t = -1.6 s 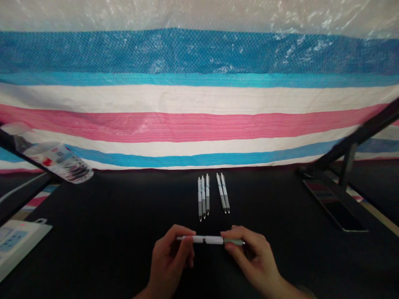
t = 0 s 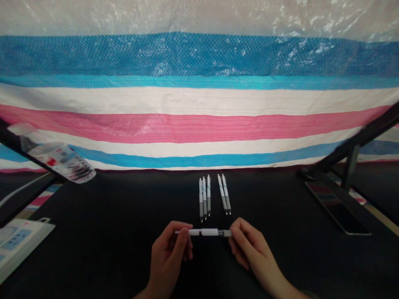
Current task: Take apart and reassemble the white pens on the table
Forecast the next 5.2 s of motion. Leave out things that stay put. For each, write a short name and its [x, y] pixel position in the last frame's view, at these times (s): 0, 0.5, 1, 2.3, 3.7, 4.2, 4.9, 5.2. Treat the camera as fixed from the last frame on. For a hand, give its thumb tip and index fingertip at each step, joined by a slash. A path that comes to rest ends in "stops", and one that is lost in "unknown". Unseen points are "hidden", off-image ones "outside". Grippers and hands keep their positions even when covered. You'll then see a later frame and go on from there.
white pen with grey grip: [209, 233] [211, 226] [211, 226] [207, 238] [204, 237] [203, 231] [195, 232] [196, 233]
left hand: [187, 226]/[192, 231] [181, 223]/[186, 230] [180, 222]/[185, 229] [190, 226]/[188, 238] [188, 223]/[189, 234] [192, 221]/[191, 227] [195, 216]/[186, 195] [197, 218]/[192, 201]
right hand: [232, 225]/[233, 244] [250, 222]/[247, 224] [251, 221]/[250, 224] [226, 235]/[219, 230] [228, 228]/[228, 248] [221, 239]/[232, 258] [214, 248]/[210, 248] [215, 249]/[210, 249]

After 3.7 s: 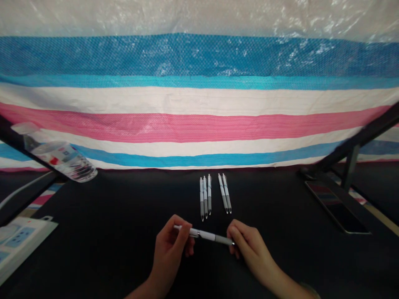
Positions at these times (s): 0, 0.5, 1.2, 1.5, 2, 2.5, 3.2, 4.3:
white pen with grey grip: [205, 235] [204, 229] [196, 230] [197, 231] [198, 231] [196, 229] [198, 232] [201, 198]
left hand: [189, 222]/[190, 233] [193, 219]/[192, 225] [196, 214]/[187, 194] [198, 216]/[192, 199] [198, 215]/[191, 198] [197, 215]/[190, 198] [199, 214]/[192, 199] [201, 201]/[195, 187]
right hand: [228, 226]/[229, 246] [222, 237]/[232, 256] [215, 246]/[211, 246] [216, 247]/[211, 247] [215, 248]/[211, 248] [215, 247]/[210, 249] [215, 248]/[210, 249] [228, 229]/[221, 223]

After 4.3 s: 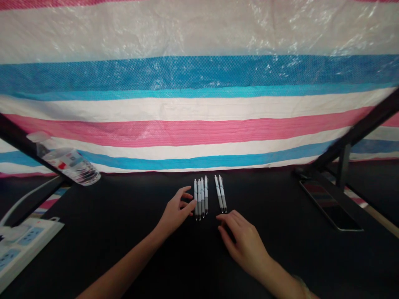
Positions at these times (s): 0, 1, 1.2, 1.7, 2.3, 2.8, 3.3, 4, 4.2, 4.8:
white pen with grey grip: [219, 194] [215, 200] [219, 207] [228, 228] [204, 237] [204, 238] [201, 233] stops
left hand: [196, 201]/[192, 189] [200, 237]/[205, 225] [197, 233]/[202, 224] [203, 240]/[201, 218] [193, 229]/[190, 239] [194, 230]/[190, 242] [190, 228]/[190, 235] [188, 225]/[189, 234] stops
right hand: [221, 226]/[215, 221] [216, 224]/[210, 221] [216, 229]/[210, 229] [243, 221]/[247, 228] [214, 236]/[209, 240] [219, 240]/[210, 236] [215, 233]/[218, 237] [221, 225]/[224, 239] [221, 223]/[225, 244] [222, 222]/[226, 247]

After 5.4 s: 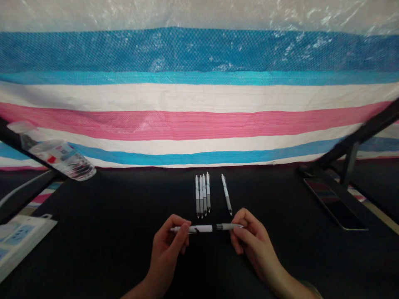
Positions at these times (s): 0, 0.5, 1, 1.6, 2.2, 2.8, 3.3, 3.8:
white pen with grey grip: [207, 228] [210, 227] [206, 231] [202, 229] [200, 229] [199, 230] [202, 231] [200, 228]
left hand: [187, 224]/[188, 231] [184, 222]/[185, 230] [189, 223]/[189, 233] [187, 223]/[185, 233] [187, 221]/[184, 233] [187, 221]/[185, 232] [189, 224]/[189, 228] [196, 227]/[194, 222]
right hand: [233, 224]/[235, 229] [249, 223]/[252, 225] [229, 232]/[232, 234] [221, 234]/[217, 228] [220, 231]/[221, 242] [220, 234]/[219, 243] [222, 227]/[231, 251] [220, 229]/[221, 259]

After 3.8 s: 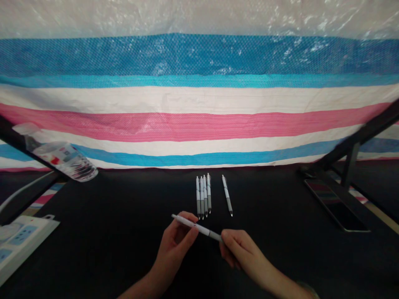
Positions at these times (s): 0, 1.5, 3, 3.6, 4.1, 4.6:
white pen with grey grip: [201, 228] [192, 225] [192, 197] stops
white pen with grey grip: [227, 195] [227, 195] [227, 195] [229, 194] [241, 201] [215, 229]
left hand: [197, 227]/[195, 223] [192, 212]/[185, 194] [194, 190]/[187, 173] [202, 226]/[205, 213] [201, 237]/[204, 228] [199, 232]/[195, 215]
right hand: [220, 230]/[222, 260] [216, 235]/[216, 255] [215, 235]/[215, 253] [230, 221]/[226, 206] [247, 209]/[247, 209] [237, 216]/[224, 227]

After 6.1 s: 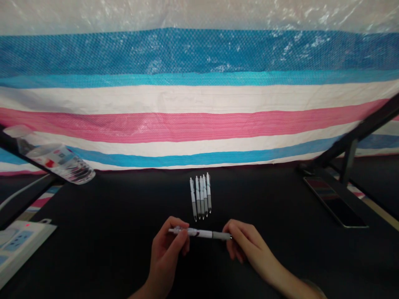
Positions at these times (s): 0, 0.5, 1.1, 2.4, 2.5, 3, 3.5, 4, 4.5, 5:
white pen with grey grip: [201, 233] [202, 233] [202, 232] [204, 224] [204, 224] [206, 225] [201, 234] stops
left hand: [186, 228]/[188, 232] [186, 228]/[187, 232] [185, 227]/[186, 230] [176, 222]/[177, 224] [176, 221]/[177, 223] [182, 223]/[183, 226] [189, 230]/[189, 234] [187, 230]/[187, 236] [187, 229]/[187, 235] [190, 227]/[191, 227]
right hand: [226, 223]/[225, 245] [223, 231]/[228, 246] [227, 225]/[232, 249] [242, 219]/[245, 233] [243, 219]/[246, 233] [237, 222]/[240, 236] [225, 232]/[227, 251] [224, 233]/[224, 248] [222, 238]/[217, 236] [220, 237]/[230, 259]

